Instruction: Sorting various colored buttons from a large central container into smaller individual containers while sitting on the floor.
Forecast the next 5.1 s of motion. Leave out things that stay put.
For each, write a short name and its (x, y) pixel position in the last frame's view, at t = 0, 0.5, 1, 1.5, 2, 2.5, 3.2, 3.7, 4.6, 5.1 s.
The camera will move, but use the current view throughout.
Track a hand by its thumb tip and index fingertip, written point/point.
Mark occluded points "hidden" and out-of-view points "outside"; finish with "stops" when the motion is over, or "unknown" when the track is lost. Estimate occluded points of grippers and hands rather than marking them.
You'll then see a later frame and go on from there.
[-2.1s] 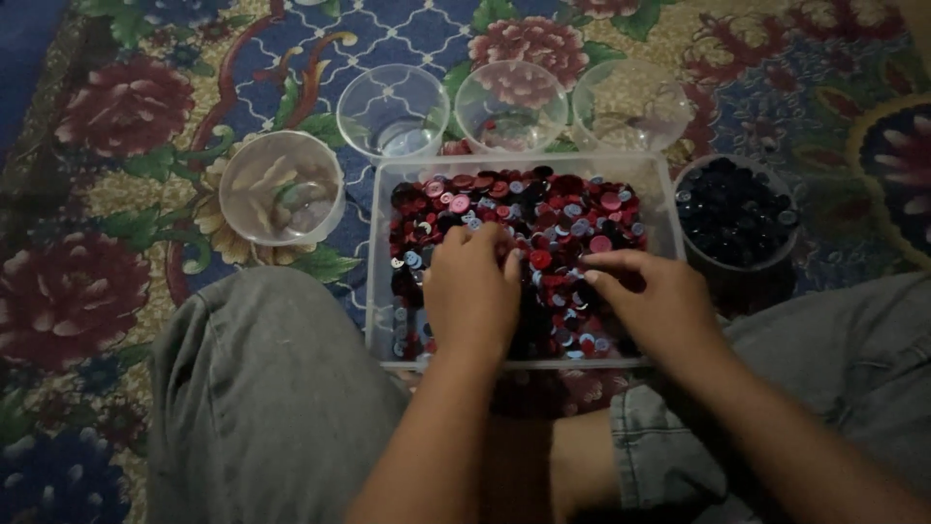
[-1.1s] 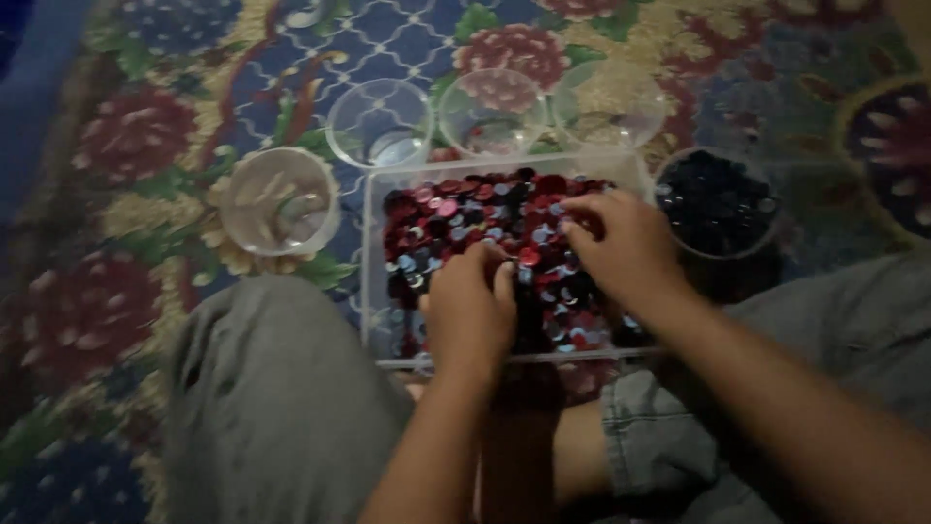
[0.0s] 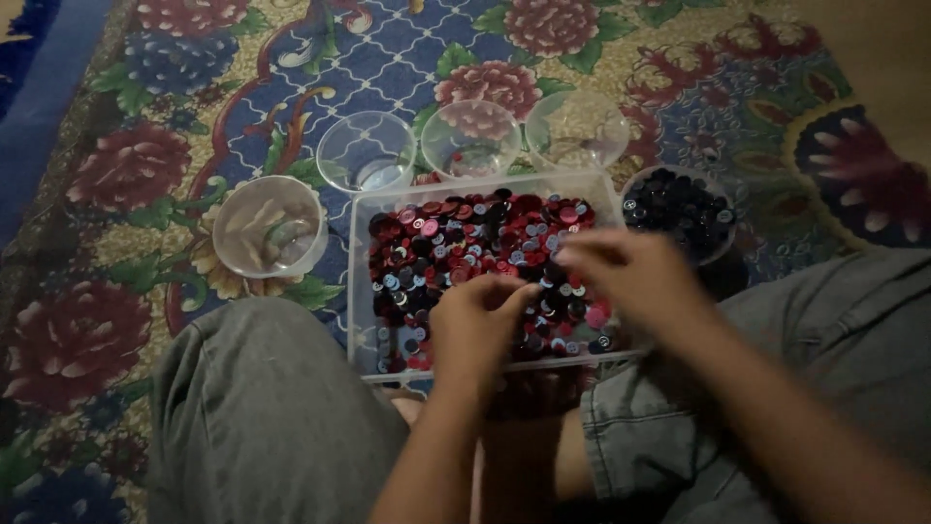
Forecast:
left hand: (529, 295)/(522, 295) (488, 294)/(490, 284) (513, 312)/(513, 301) (518, 302)/(520, 294) (528, 296)/(532, 290) (511, 293)/(511, 287) (519, 307)/(527, 295) (513, 337)/(525, 329) (502, 320)/(505, 313) (500, 314)/(495, 303)
right hand: (567, 263)/(566, 246) (677, 211)/(675, 207) (580, 300)/(578, 293) (562, 320)/(570, 304) (567, 319)/(568, 313) (681, 219)/(686, 196) (587, 266)/(588, 253) (586, 282)/(575, 265) (637, 230)/(636, 222) (571, 308)/(566, 291)

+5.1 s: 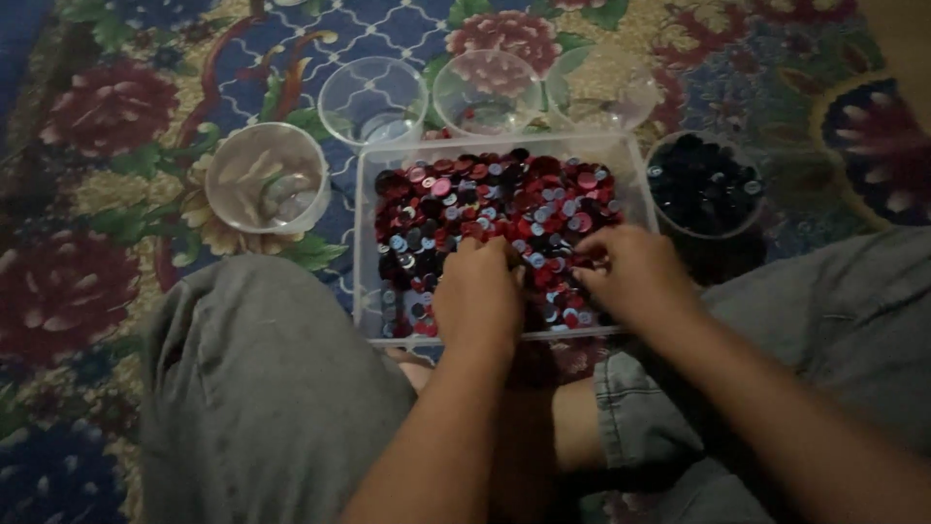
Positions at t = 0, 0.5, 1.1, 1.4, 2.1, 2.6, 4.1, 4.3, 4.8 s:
left hand: (515, 279)/(509, 268) (510, 262)/(502, 260) (515, 264)/(520, 254) (503, 257)/(512, 242) (483, 310)/(423, 263) (531, 283)/(467, 286) (483, 270)/(481, 259) (499, 275)/(496, 269) (509, 274)/(505, 255)
right hand: (586, 275)/(581, 258) (620, 218)/(611, 208) (528, 267)/(523, 249) (623, 208)/(629, 193) (584, 309)/(608, 287) (542, 283)/(546, 298) (540, 250)/(541, 242) (556, 251)/(554, 243) (542, 293)/(539, 255)

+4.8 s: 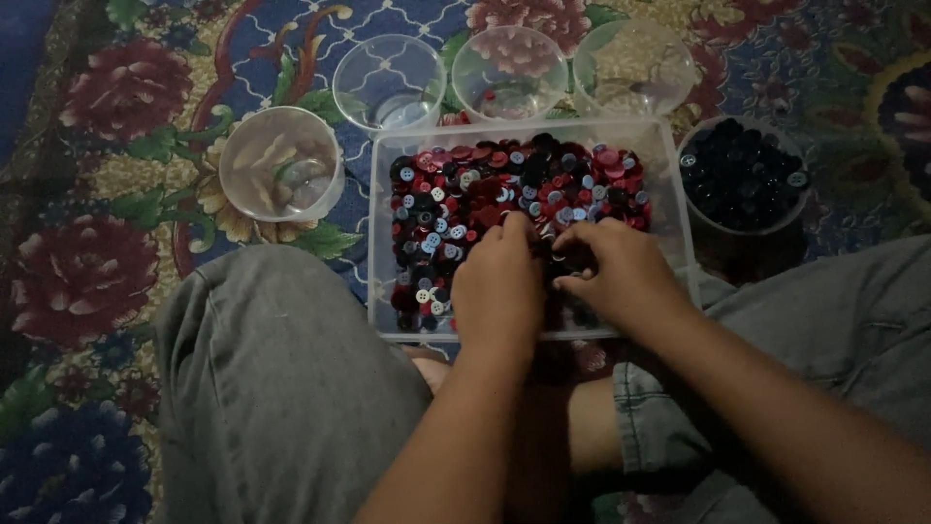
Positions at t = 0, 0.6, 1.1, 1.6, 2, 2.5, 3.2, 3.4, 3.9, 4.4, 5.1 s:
left hand: (529, 268)/(525, 248) (539, 266)/(534, 260) (540, 269)/(523, 251) (541, 273)/(528, 251) (504, 245)/(494, 247) (514, 248)/(506, 248) (541, 232)/(536, 231) (667, 169)/(661, 176) (517, 239)/(499, 220) (506, 290)/(450, 247) (486, 226)/(462, 191)
right hand: (564, 287)/(562, 247) (571, 269)/(566, 256) (641, 197)/(648, 184) (612, 231)/(613, 208) (572, 293)/(564, 278) (569, 274)/(567, 263) (651, 246)/(618, 245) (620, 310)/(634, 309) (619, 279)/(599, 273) (580, 302)/(595, 257) (589, 247)/(574, 216)

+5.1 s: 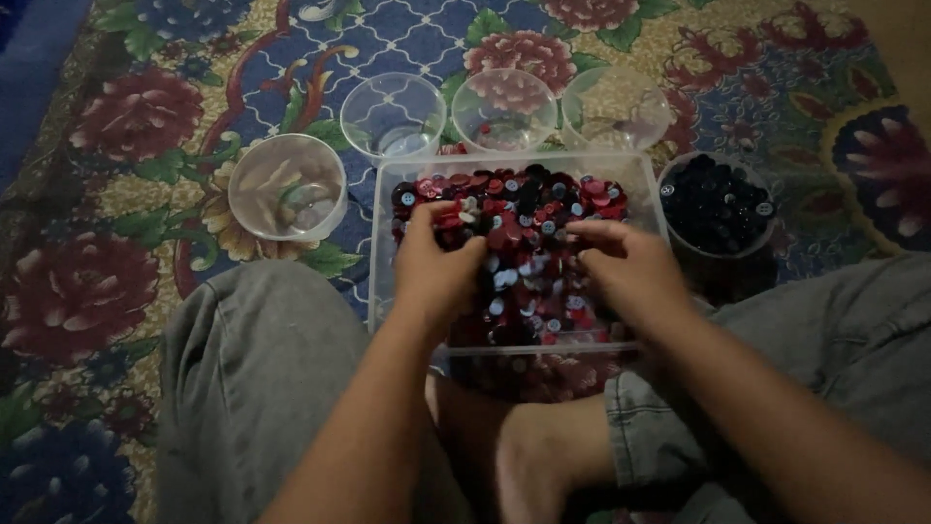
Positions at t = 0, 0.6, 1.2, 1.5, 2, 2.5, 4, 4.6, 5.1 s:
left hand: (485, 244)/(461, 211) (465, 261)/(453, 237) (470, 264)/(457, 240) (468, 264)/(462, 235) (464, 275)/(456, 234) (474, 267)/(458, 238) (515, 255)/(507, 243) (519, 268)/(507, 255) (511, 272)/(488, 264)
right hand: (582, 265)/(567, 236) (552, 217)/(546, 192) (565, 212)/(566, 198) (601, 213)/(605, 206) (730, 179)/(734, 163) (564, 223)/(565, 196) (578, 237)/(568, 222) (577, 246)/(569, 236) (568, 258)/(564, 245)

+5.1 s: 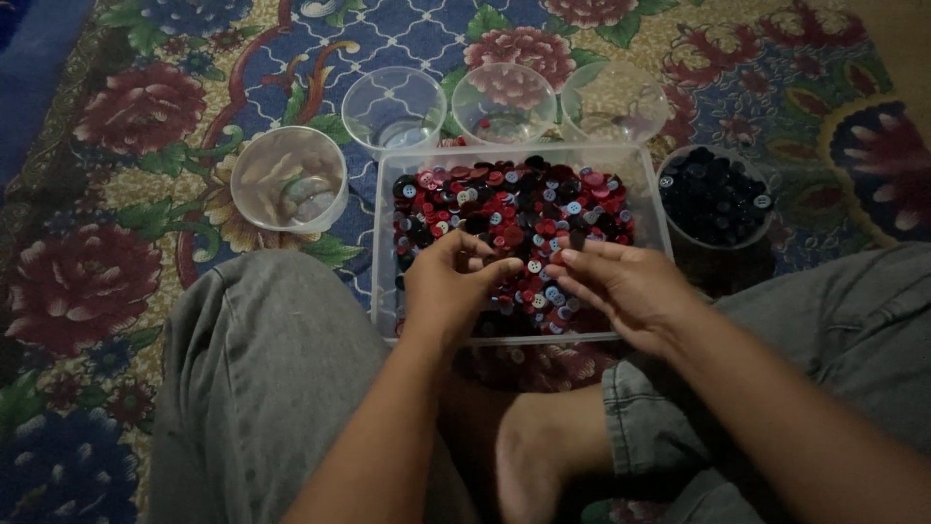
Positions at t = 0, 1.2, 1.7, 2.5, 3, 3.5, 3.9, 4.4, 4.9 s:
left hand: (514, 268)/(491, 261) (537, 270)/(539, 256) (569, 267)/(556, 234) (482, 277)/(438, 229) (490, 307)/(483, 273) (505, 306)/(480, 279) (507, 300)/(480, 273) (497, 313)/(477, 270) (499, 305)/(482, 271)
right hand: (571, 255)/(567, 243) (546, 282)/(538, 260) (591, 231)/(573, 232) (600, 248)/(583, 200) (531, 303)/(525, 290) (594, 244)/(587, 218) (591, 254)/(585, 229) (610, 151)/(617, 133) (556, 283)/(563, 234)

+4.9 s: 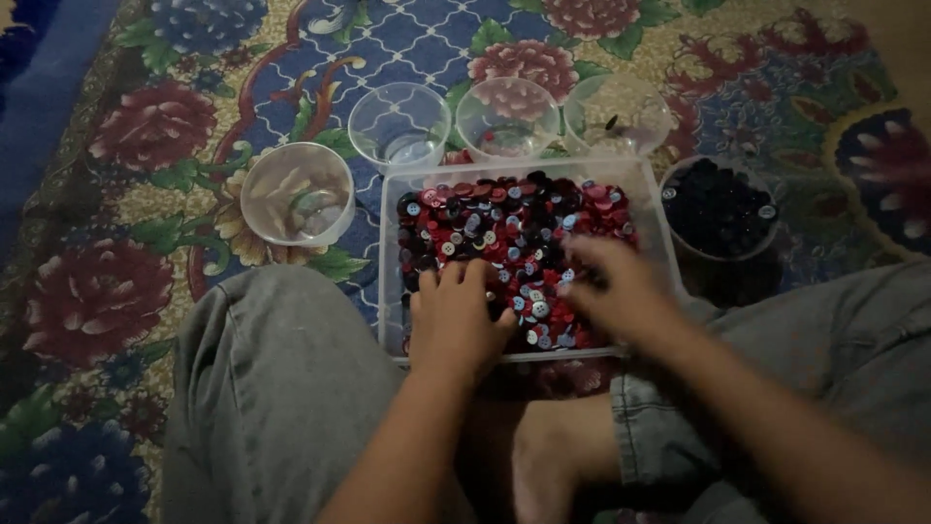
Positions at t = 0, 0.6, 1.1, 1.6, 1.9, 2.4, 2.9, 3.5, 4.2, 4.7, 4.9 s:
left hand: (507, 317)/(490, 283) (525, 317)/(501, 284) (586, 326)/(526, 302) (584, 321)/(536, 309) (575, 327)/(532, 315) (577, 322)/(526, 307) (568, 321)/(520, 311) (588, 296)/(572, 281) (560, 306)/(549, 293) (542, 292)/(537, 295) (524, 277)/(519, 277)
right hand: (564, 295)/(570, 245) (574, 303)/(559, 290) (585, 318)/(571, 301) (576, 314)/(556, 307) (563, 318)/(547, 305) (580, 328)/(555, 309) (576, 308)/(565, 299) (590, 267)/(577, 243) (546, 264)/(541, 240) (571, 264)/(573, 254) (581, 274)/(573, 264)

